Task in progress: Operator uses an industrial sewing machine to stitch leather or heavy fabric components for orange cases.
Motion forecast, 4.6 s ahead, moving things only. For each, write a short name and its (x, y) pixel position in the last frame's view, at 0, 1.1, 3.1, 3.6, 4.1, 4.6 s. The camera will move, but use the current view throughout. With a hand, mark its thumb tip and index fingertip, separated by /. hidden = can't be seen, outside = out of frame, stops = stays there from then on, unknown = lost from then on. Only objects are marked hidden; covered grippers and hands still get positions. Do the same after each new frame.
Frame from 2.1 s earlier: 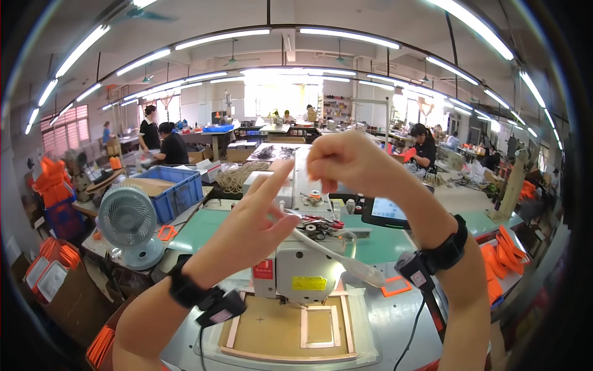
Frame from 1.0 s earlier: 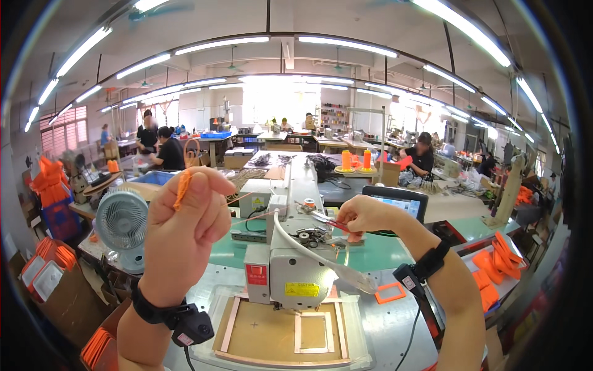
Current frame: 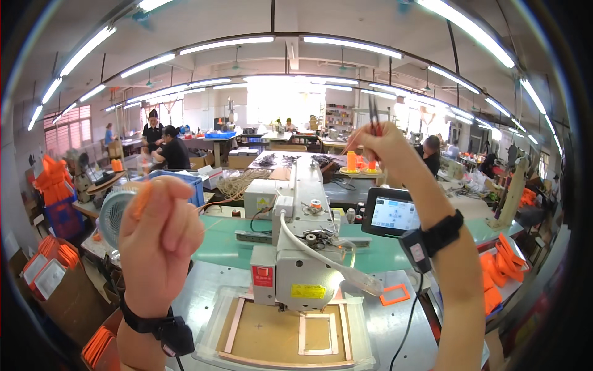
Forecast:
orange thread: (141, 199) (166, 234) (266, 351) hidden hidden hidden
red-handled thread snips: (374, 119) (333, 204) (296, 200) (312, 210) (318, 219) (324, 229)
left hand: (159, 183)/(194, 186) (97, 225)/(110, 269) (270, 342)/(281, 350) outside (164, 328)/(173, 339) outside
right hand: (355, 139)/(351, 145) (342, 213)/(346, 203) (303, 209)/(311, 203) (320, 216)/(328, 209) (348, 204)/(352, 199) (336, 229)/(321, 223)

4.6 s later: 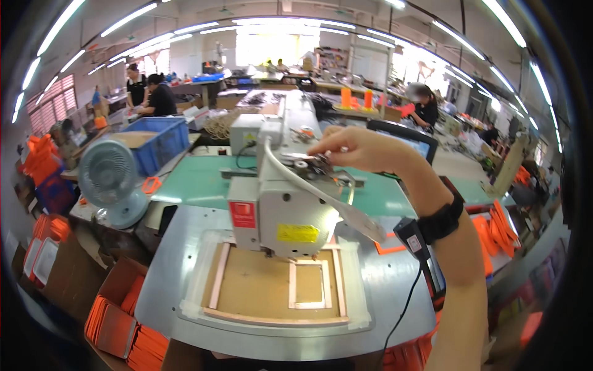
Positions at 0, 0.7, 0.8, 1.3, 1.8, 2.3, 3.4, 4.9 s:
red-handled thread snips: (315, 157) (342, 163) stops
orange rectangular window frame: (390, 243) (390, 243) (382, 244) (383, 236) (312, 271) (306, 274) stops
left hand: outside outside outside (218, 337)/(226, 315) (255, 301)/(261, 270) (282, 304)/(296, 283) (293, 315)/(315, 301) (283, 315)/(299, 304)
right hand: (330, 159)/(311, 152) (393, 255)/(386, 237) (392, 253)/(388, 237) (404, 232)/(403, 231) (336, 279)/(327, 269) (329, 293)/(319, 283) (325, 300)/(326, 277) (328, 304)/(327, 290)

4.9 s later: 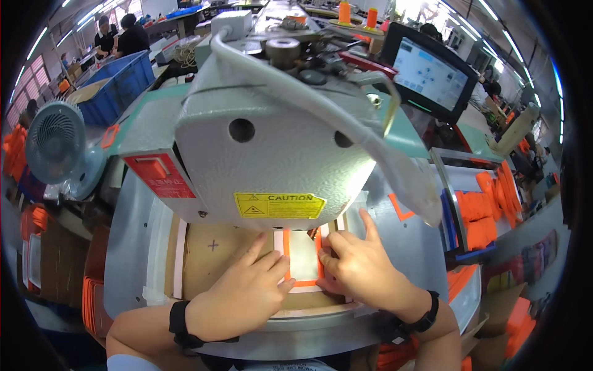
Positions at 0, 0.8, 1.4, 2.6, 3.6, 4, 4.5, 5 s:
orange case panel with silver lining: hidden (459, 306) (511, 289) (261, 267) (263, 256) (266, 251) (267, 253) (275, 251)
left hand: (268, 297)/(289, 280) (257, 287)/(280, 283) (263, 292)/(281, 281) (184, 292)/(187, 288) (214, 309)/(220, 288) (237, 295)/(237, 254) (246, 287)/(254, 234) (239, 305)/(260, 236)
right hand: (327, 277)/(326, 257) (430, 345)/(437, 340) (501, 344)/(503, 337) (366, 284)/(348, 274) (346, 285)/(345, 219) (343, 286)/(340, 213) (343, 289)/(336, 217) (340, 262)/(343, 233)

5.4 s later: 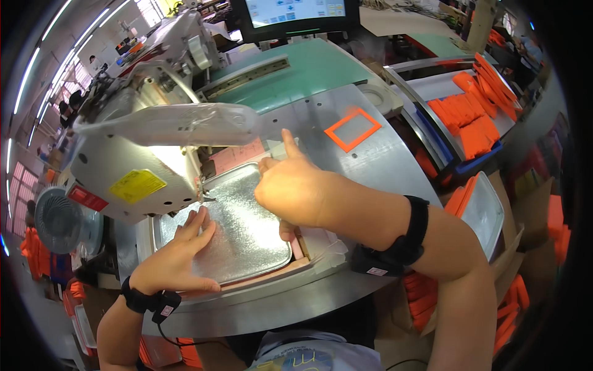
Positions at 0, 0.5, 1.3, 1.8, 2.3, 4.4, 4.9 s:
orange case panel with silver lining: (225, 227) (229, 223) (220, 227) (220, 233) (227, 231) (215, 219) (224, 215)
left hand: (216, 292)/(210, 223) (216, 283)/(225, 227) (226, 282)/(233, 233) (228, 284)/(238, 237) unknown
right hand: (295, 232)/(290, 204) (288, 220)/(285, 188) (303, 228)/(272, 175) (305, 232)/(274, 175) (307, 234)/(277, 175) (260, 186)/(244, 152) (261, 166)/(245, 139)

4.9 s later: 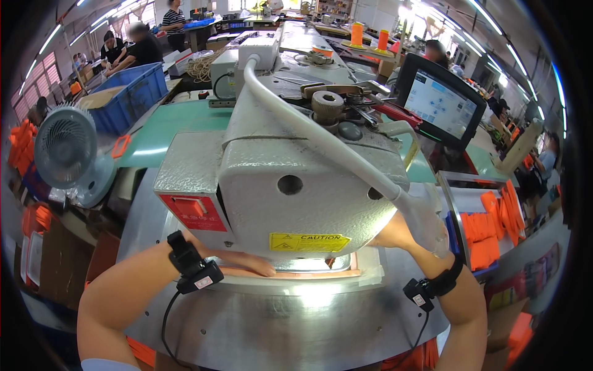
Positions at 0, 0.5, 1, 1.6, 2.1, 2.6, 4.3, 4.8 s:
orange case panel with silver lining: (292, 263) (289, 256) (278, 274) (237, 277) (155, 298) (95, 254) (118, 276) (75, 320)
left hand: (271, 278)/(269, 251) (269, 269)/(259, 251) (246, 280)/(238, 233) (151, 296)/(146, 247) (163, 339)/(158, 310) (118, 325)/(102, 294) (134, 315)/(124, 294) (93, 315)/(96, 294)
right hand: (349, 234)/(338, 200) (345, 249)/(335, 201) (346, 282)/(356, 243) (315, 272)/(318, 267) (262, 320)/(247, 296) (342, 248)/(345, 251) (306, 313)/(291, 294) (316, 316)/(296, 309)

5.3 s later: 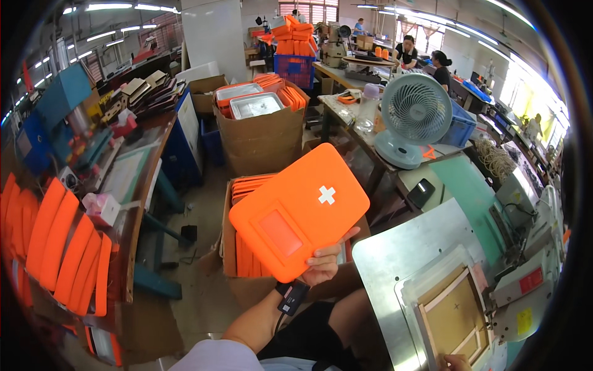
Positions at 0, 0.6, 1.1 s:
orange case panel with silver lining: (302, 209) (291, 215) (317, 221)
right hand: (446, 369)/(446, 357) (447, 369)/(446, 358) outside

